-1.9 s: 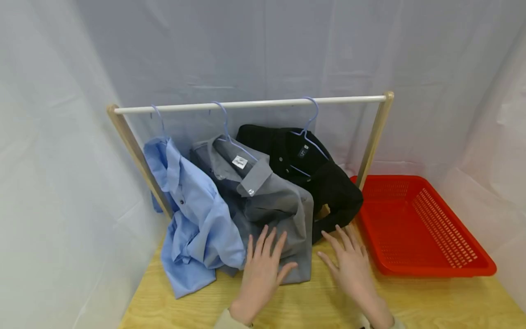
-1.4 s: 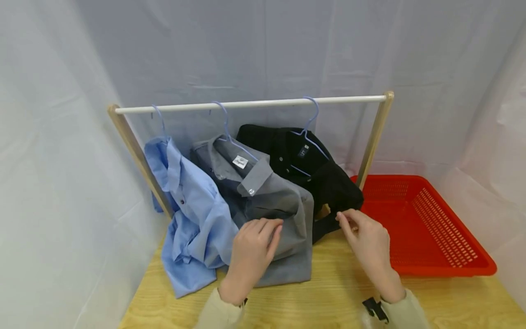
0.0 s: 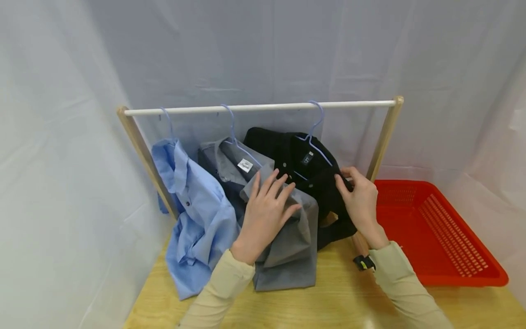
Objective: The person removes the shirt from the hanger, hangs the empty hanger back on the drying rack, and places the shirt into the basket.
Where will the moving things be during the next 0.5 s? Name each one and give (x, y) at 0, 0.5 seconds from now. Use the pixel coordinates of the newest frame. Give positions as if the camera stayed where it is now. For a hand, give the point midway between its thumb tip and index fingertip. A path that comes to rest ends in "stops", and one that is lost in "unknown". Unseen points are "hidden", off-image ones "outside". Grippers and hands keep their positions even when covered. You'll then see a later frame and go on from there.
light blue wire hanger: (307, 151) (323, 145)
right hand: (329, 174) (346, 169)

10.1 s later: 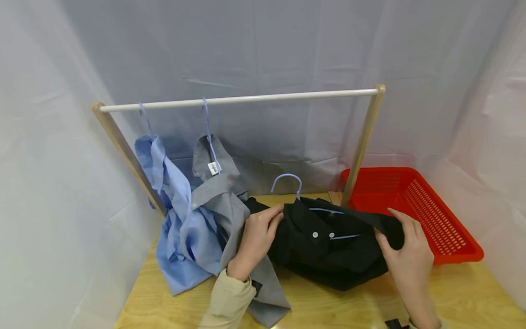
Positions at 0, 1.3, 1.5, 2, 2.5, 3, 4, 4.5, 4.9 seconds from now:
black polo shirt: (330, 247) (328, 242) (328, 242) (327, 241) (322, 242) (320, 246) (323, 255) stops
light blue wire hanger: (302, 221) (295, 218) (295, 217) (291, 216) (291, 214) (295, 214) (302, 225) (302, 230) (303, 231)
right hand: (370, 218) (378, 211) (381, 212) (379, 215) (361, 218) (358, 220) (347, 213) (337, 223) (339, 226)

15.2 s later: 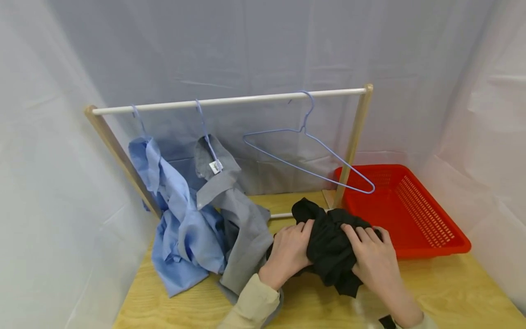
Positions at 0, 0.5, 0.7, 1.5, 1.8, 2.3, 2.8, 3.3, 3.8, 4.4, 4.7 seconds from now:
black polo shirt: (330, 245) (377, 237) (396, 231) (403, 219) (396, 222) stops
left hand: (309, 234) (350, 227) (366, 223) (378, 220) (374, 225) (362, 212) (335, 213) (309, 206) (277, 193) (194, 176) (188, 185)
right hand: (342, 236) (388, 229) (404, 220) (407, 210) (396, 217) (387, 206) (352, 207) (319, 207) (291, 203) (236, 189) (220, 186)

